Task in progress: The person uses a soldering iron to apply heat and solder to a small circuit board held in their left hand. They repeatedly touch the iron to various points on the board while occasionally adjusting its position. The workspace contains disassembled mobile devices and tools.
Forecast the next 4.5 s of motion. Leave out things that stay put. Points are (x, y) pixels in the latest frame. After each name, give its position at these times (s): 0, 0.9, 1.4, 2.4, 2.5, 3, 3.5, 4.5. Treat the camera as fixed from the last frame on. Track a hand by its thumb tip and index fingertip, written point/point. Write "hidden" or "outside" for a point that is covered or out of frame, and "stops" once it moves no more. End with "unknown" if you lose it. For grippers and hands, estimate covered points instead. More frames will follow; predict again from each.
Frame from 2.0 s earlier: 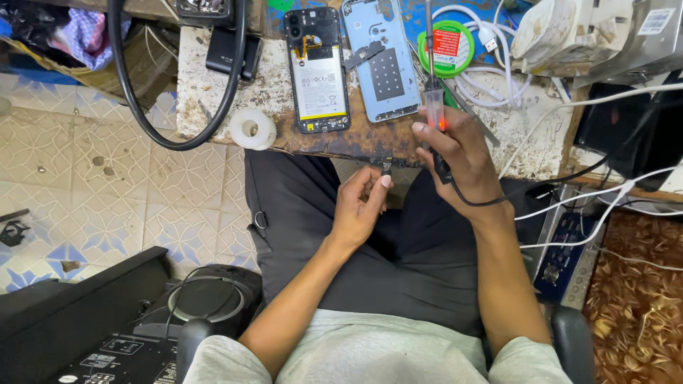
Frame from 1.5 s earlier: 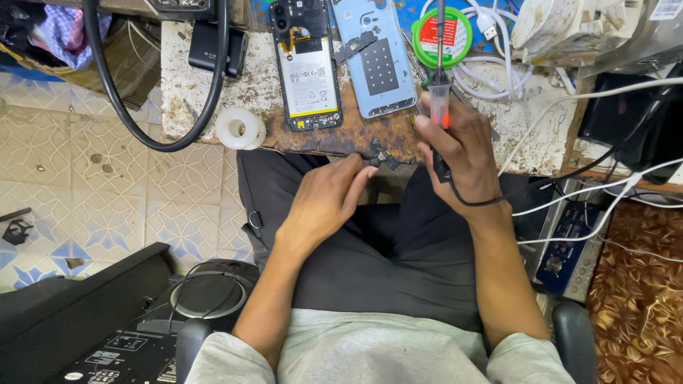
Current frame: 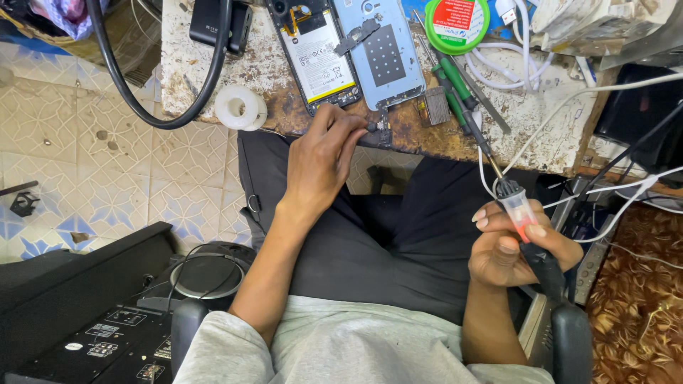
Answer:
soldering iron: (516, 208) (523, 210) (502, 199) (504, 213) (495, 215) (468, 220) (470, 218) (488, 223)
small black circuit board: (381, 128) (396, 141) (400, 150) stops
left hand: (362, 129)/(362, 126) (363, 127)/(380, 126) (390, 137)/(390, 126) (395, 142)/(393, 130) stops
right hand: (511, 244)/(536, 233) (541, 236)/(558, 219) (521, 215)/(528, 208) (518, 233)/(527, 226) (507, 235)/(519, 229) (470, 253)/(478, 240) (473, 251)/(479, 236) (499, 249)/(514, 238)

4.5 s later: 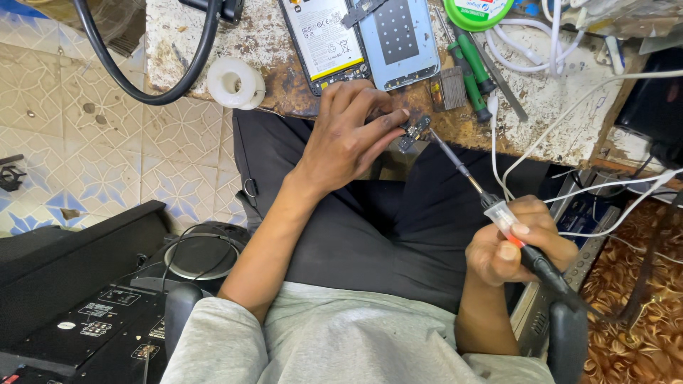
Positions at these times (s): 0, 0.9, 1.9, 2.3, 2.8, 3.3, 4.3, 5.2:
soldering iron: (501, 215) (471, 189) (460, 182) (460, 174) (558, 188) (528, 189) (507, 166) (513, 169)
small black circuit board: (415, 131) (401, 138) (392, 140) (391, 139) (395, 137) (395, 131) stops
left hand: (404, 128)/(402, 114) (389, 126)/(403, 123) (374, 128)/(387, 129) (372, 123)/(388, 127) (370, 126)/(387, 128) (379, 127)/(388, 120) stops
right hand: (511, 243)/(527, 233) (484, 188)/(486, 181) (465, 189)/(469, 180) (464, 189)/(475, 175) (584, 193)/(595, 190) (546, 189)/(560, 189) (534, 163)/(535, 171) (541, 168)/(541, 174)

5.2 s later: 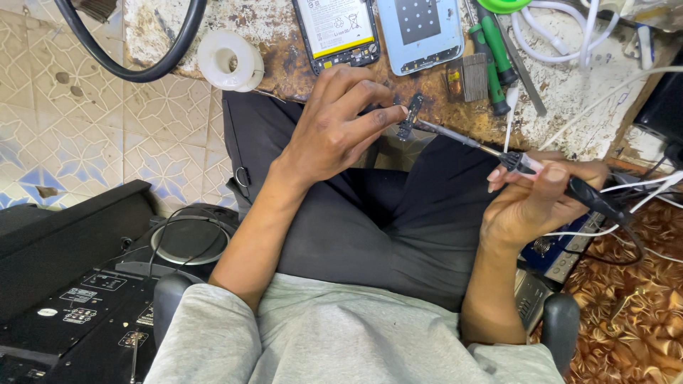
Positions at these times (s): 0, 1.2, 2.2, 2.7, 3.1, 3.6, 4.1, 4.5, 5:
soldering iron: (527, 165) (605, 209) (559, 148) (557, 150) (546, 147) (540, 143) stops
small black circuit board: (410, 116) (397, 130) (412, 137) (410, 133) stops
left hand: (394, 118)/(400, 110) (398, 134)/(390, 134) (400, 144)/(402, 142) (398, 139)/(393, 144) stops
right hand: (560, 166)/(556, 171) (652, 233)/(626, 205) (594, 128)/(592, 150) (602, 149)/(606, 139) (586, 133)/(578, 157) (573, 123)/(568, 155) (573, 124)/(566, 154) (578, 126)/(570, 158) (576, 128)/(564, 158)

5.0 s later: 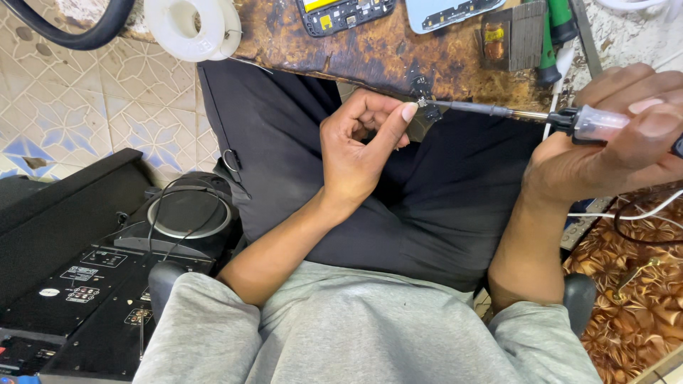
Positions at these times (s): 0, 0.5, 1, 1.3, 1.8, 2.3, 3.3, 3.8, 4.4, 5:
soldering iron: (590, 125) (589, 126) (590, 127) (589, 127) (589, 127) (589, 127) (588, 127) (587, 129) (586, 131) (597, 137)
right hand: (655, 105)/(621, 139) (651, 110)/(625, 136) (651, 107)/(626, 137) (657, 107)/(625, 141) (657, 107)/(623, 140) (653, 105)/(628, 141) (655, 104)/(622, 142) (653, 111)/(631, 140) (653, 118)/(631, 135) (663, 122)/(632, 150)

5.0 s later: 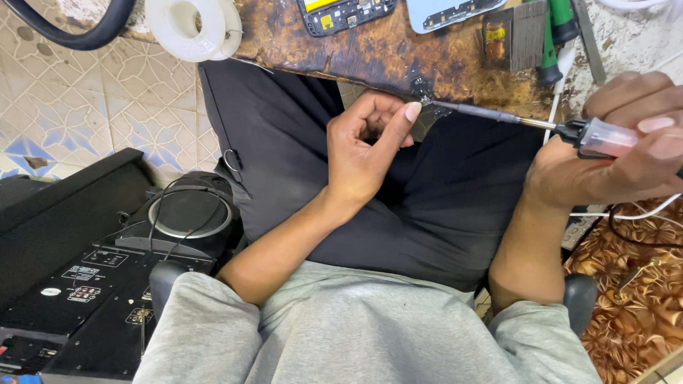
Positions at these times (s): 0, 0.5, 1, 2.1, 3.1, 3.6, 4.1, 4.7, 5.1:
right hand: (663, 122)/(632, 150) (669, 131)/(633, 140) (659, 126)/(625, 139) (659, 130)/(626, 144) (658, 136)/(624, 146) (654, 135)/(619, 147) (653, 136)/(620, 145) (656, 133)/(621, 147) (671, 152)/(630, 152)

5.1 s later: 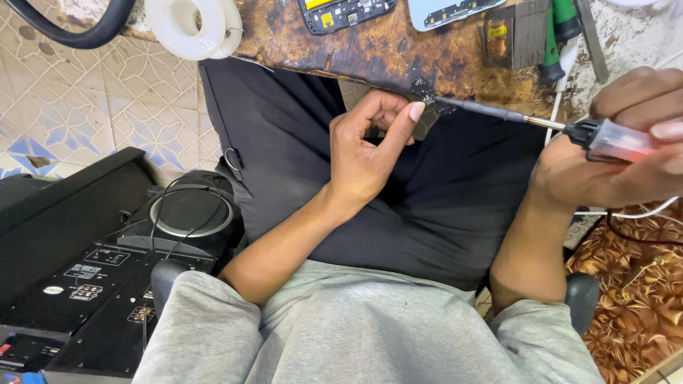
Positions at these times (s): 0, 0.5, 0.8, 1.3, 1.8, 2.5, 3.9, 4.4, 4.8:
soldering iron: (608, 140) (658, 202) (637, 234) (641, 185) (621, 160) (563, 189) (557, 184) stops
right hand: (675, 151)/(633, 150) (597, 160)/(586, 178) (612, 249)/(618, 216) (668, 219)/(645, 190) (663, 161)/(651, 166) (592, 208)/(591, 194) (570, 204)/(590, 196) (568, 204)/(587, 197) (565, 204)/(577, 195)

